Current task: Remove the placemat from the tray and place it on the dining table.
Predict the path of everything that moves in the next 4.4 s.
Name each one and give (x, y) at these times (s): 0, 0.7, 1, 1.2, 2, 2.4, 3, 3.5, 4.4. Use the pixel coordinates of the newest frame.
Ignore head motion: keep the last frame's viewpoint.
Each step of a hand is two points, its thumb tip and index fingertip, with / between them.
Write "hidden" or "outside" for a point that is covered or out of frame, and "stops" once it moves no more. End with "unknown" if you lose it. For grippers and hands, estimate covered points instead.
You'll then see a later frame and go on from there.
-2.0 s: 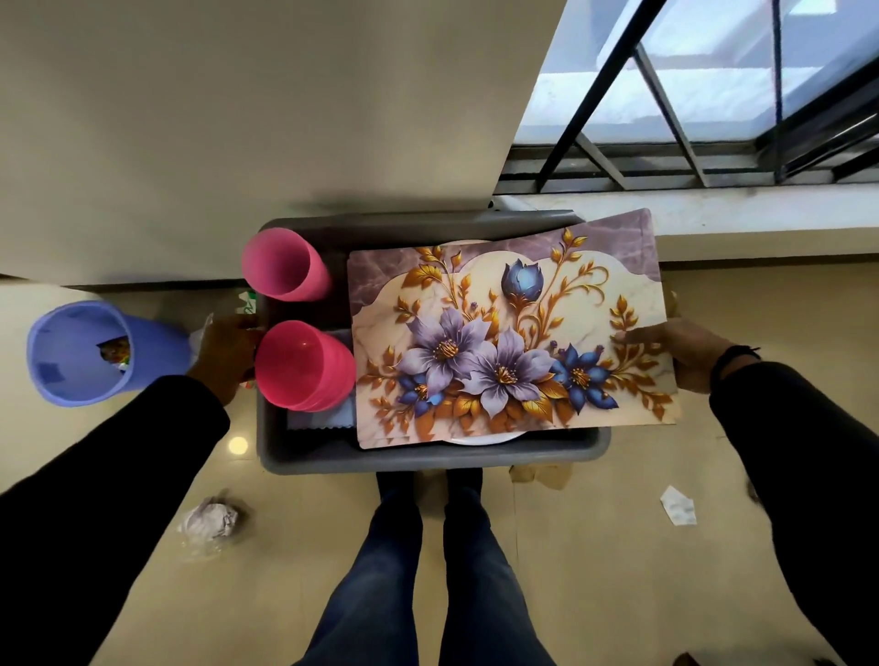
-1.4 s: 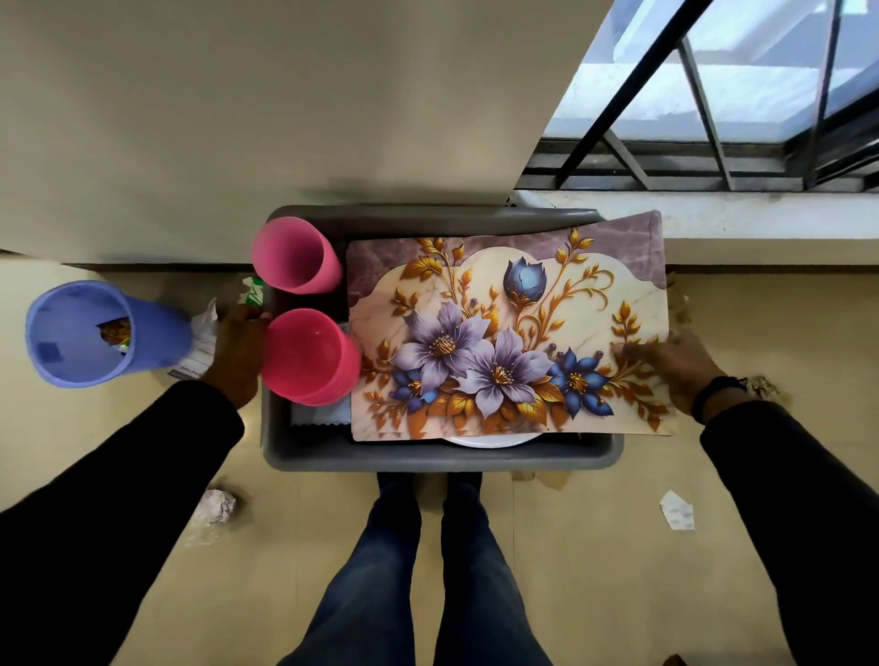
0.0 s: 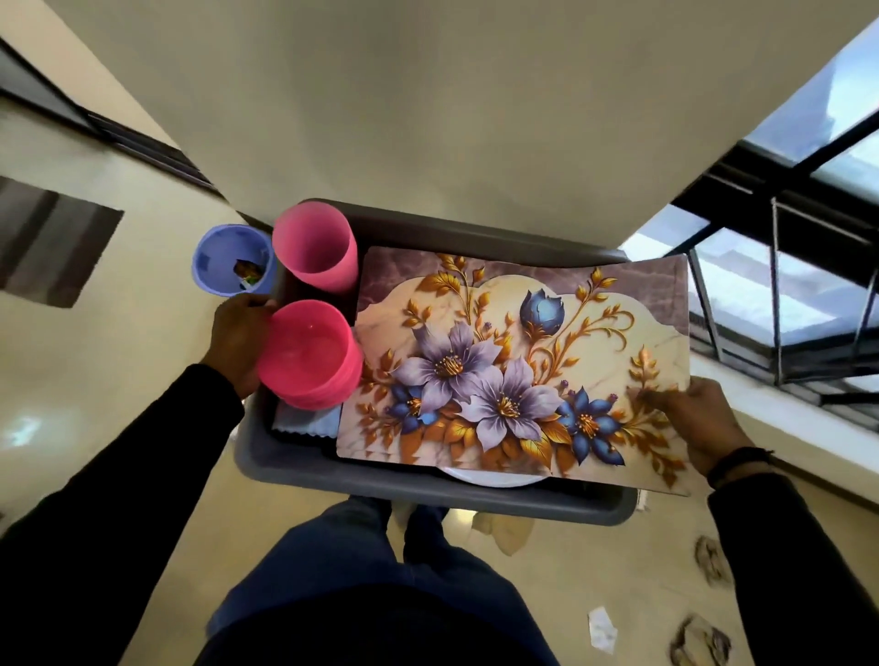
gray plastic tray: (442, 364) (249, 399) (139, 432) (53, 460) outside outside outside outside outside
stack of floral placemats: (516, 368) (347, 343) (253, 358) (186, 373) outside outside outside outside outside
left hand: (274, 313)/(284, 320) (30, 451)/(26, 447) outside outside outside outside outside outside outside
right hand: (630, 390)/(634, 386) (446, 303)/(449, 291) (331, 299)/(333, 289) (243, 300)/(243, 290) outside outside outside outside outside

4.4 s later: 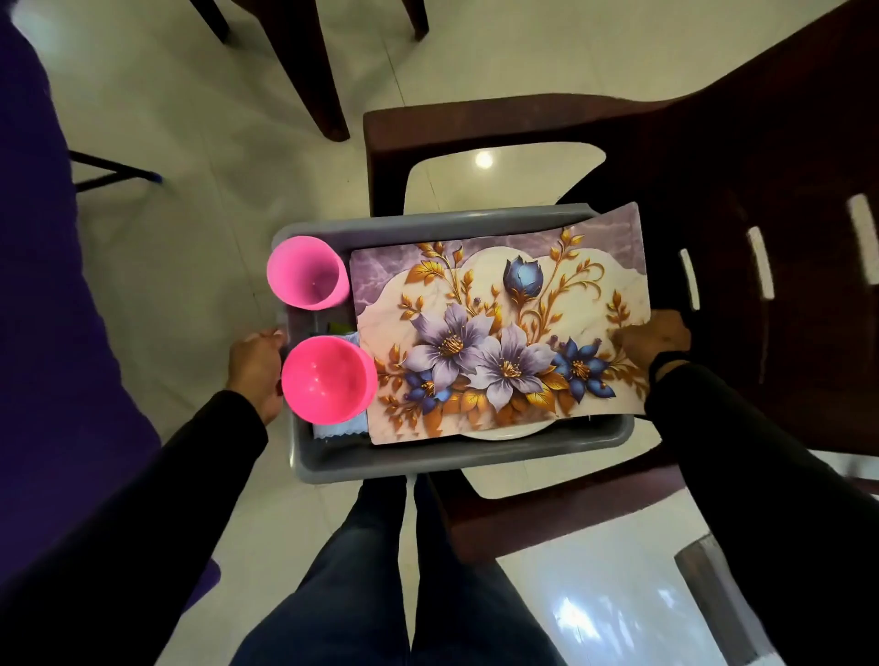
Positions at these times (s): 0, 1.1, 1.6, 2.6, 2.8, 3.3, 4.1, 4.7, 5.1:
stack of floral placemats: (501, 334) (506, 327) (506, 325) (547, 318) (552, 315) (579, 308) (709, 298) (513, 326) (192, 386)
left hand: (284, 340)/(283, 340) (313, 325)/(319, 328) (328, 299)/(327, 323) (362, 320)/(321, 316) (384, 320)/(347, 310) (420, 323)/(392, 304) (438, 286)/(442, 283) (201, 352)/(218, 339) outside
right hand: (617, 331)/(629, 324) (599, 332)/(613, 329) (600, 333)/(615, 324) (662, 322)/(657, 300) (667, 314)/(662, 287) (733, 306)/(727, 268) outside (845, 364)/(844, 262) (476, 355)/(451, 258)

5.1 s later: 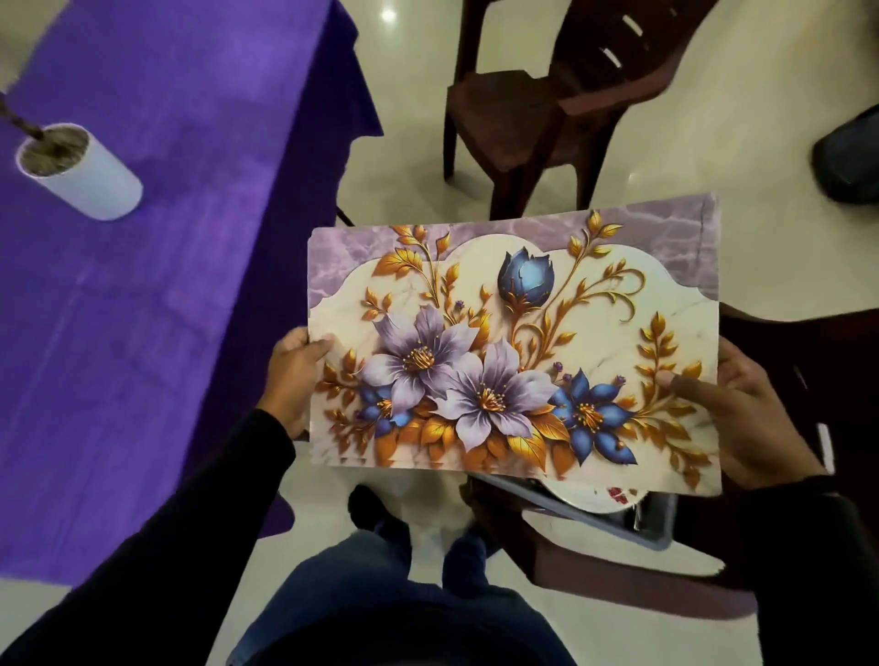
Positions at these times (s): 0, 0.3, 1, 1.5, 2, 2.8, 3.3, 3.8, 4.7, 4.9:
stack of floral placemats: (511, 346) (356, 309) outside outside outside outside outside outside outside outside
left hand: (329, 341)/(335, 336) (178, 331)/(179, 324) outside outside outside outside outside outside outside outside
right hand: (662, 376)/(661, 334) (495, 318)/(493, 285) (171, 273)/(155, 241) (86, 260)/(79, 238) (52, 248)/(7, 231) outside outside outside outside outside

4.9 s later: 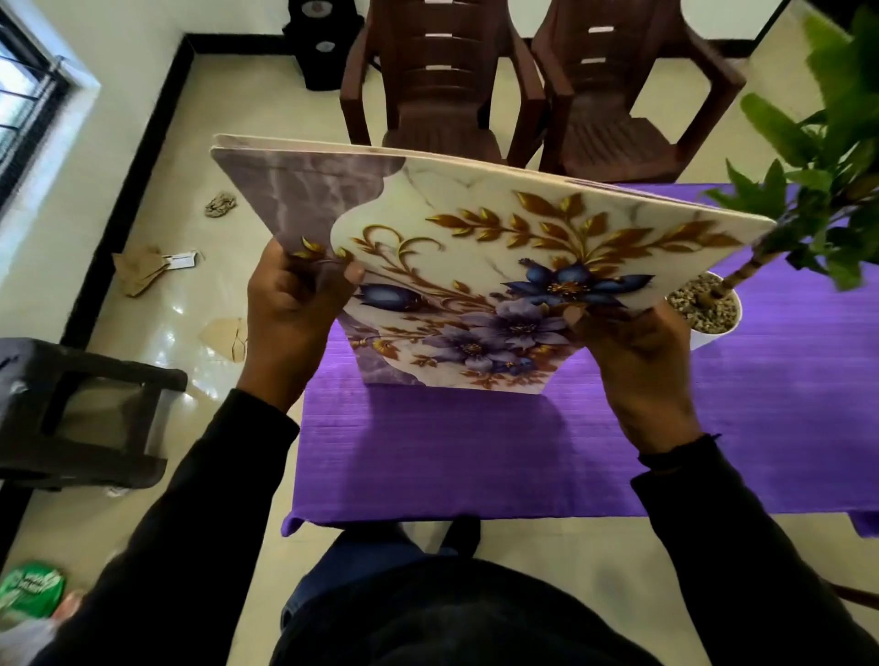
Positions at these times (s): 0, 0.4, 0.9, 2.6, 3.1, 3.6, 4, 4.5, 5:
stack of floral placemats: (467, 288) (475, 276) (437, 372) (304, 250) (340, 226) (365, 207) (402, 283) (408, 287) (411, 274)
left hand: (356, 268)/(338, 241) (366, 283)/(354, 264) (363, 318)/(334, 336) (204, 182)/(209, 211) unknown
right hand: (569, 312)/(576, 283) (575, 297)/(577, 284) (547, 346)/(557, 346) (560, 477)/(564, 464) (519, 481)/(517, 477) (528, 490)/(523, 488) (536, 486)/(539, 484) (538, 490)/(534, 490) (536, 487)/(534, 489)

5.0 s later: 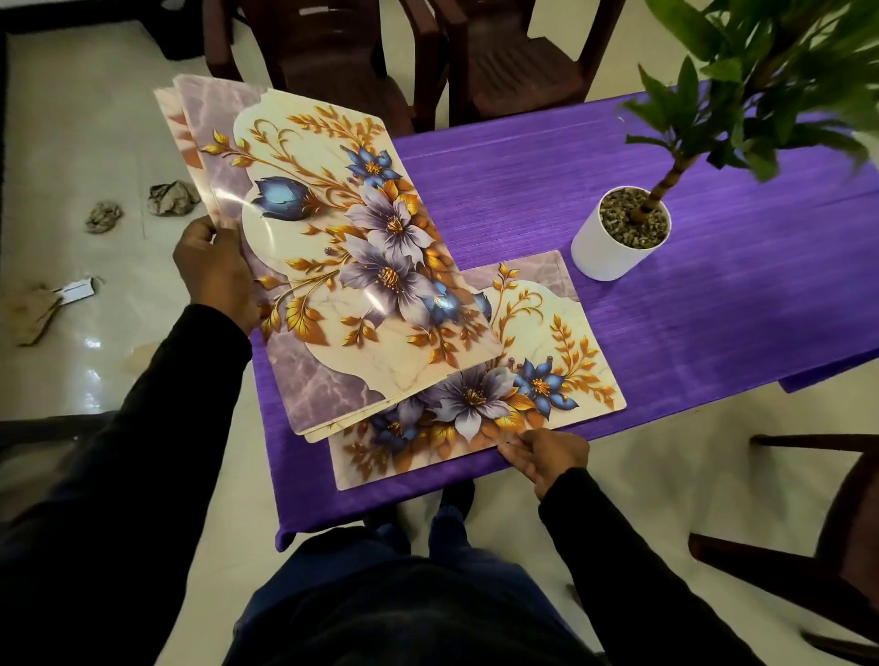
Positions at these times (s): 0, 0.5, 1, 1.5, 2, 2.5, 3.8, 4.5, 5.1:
stack of floral placemats: (341, 254) (346, 250) (369, 263) (415, 323) (450, 344) (461, 369) (794, 350) outside outside
floral placemat: (472, 368) (473, 371) (506, 349) stops
left hand: (235, 216)/(249, 217) (239, 206)/(252, 207) (257, 222)/(273, 218) (293, 278)/(311, 281) (332, 325)/(338, 323) (363, 322)/(365, 305) (856, 275)/(869, 272) outside outside
right hand: (517, 436)/(515, 438) (513, 436)/(516, 441) (543, 324)/(523, 349) (519, 297)/(528, 292) (552, 313)/(555, 312) (573, 393)/(581, 385) (850, 374)/(841, 367) (843, 332)/(833, 333) (842, 339)/(835, 342)

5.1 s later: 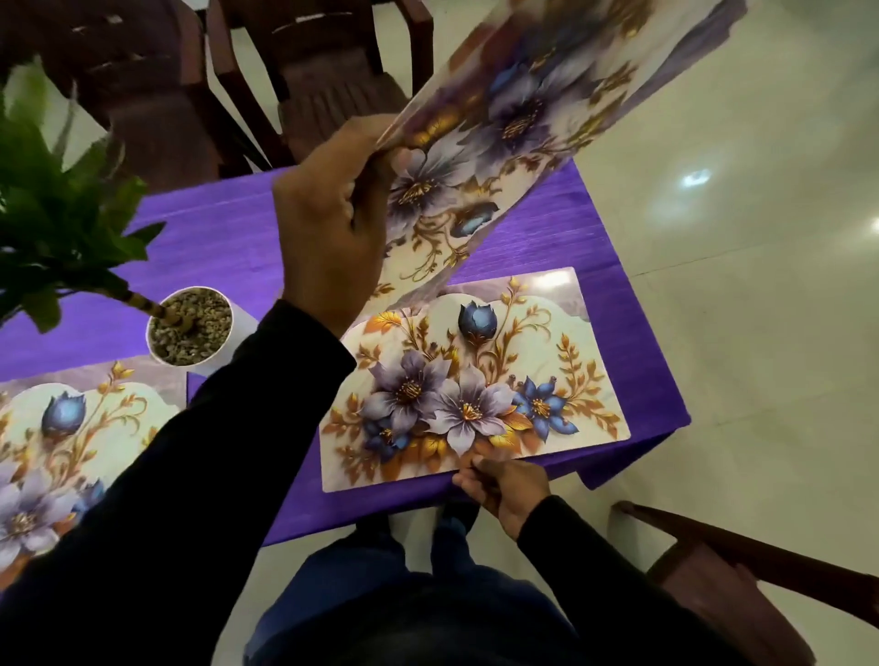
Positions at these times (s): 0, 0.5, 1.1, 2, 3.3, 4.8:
stack of floral placemats: (488, 158) (518, 182) (491, 204) (474, 201) (508, 253) (590, 233)
floral placemat: (464, 378) (458, 379) (453, 378) (470, 399) stops
left hand: (391, 137)/(399, 133) (418, 171)/(424, 161) (402, 186)/(412, 165) (374, 177)/(383, 158) (384, 290)/(317, 274) (541, 386)/(533, 378)
right hand: (473, 463)/(469, 464) (467, 465)/(463, 468) (463, 466)/(459, 478) (545, 226)/(664, 178) (633, 174)/(632, 152) (616, 94)/(611, 81)

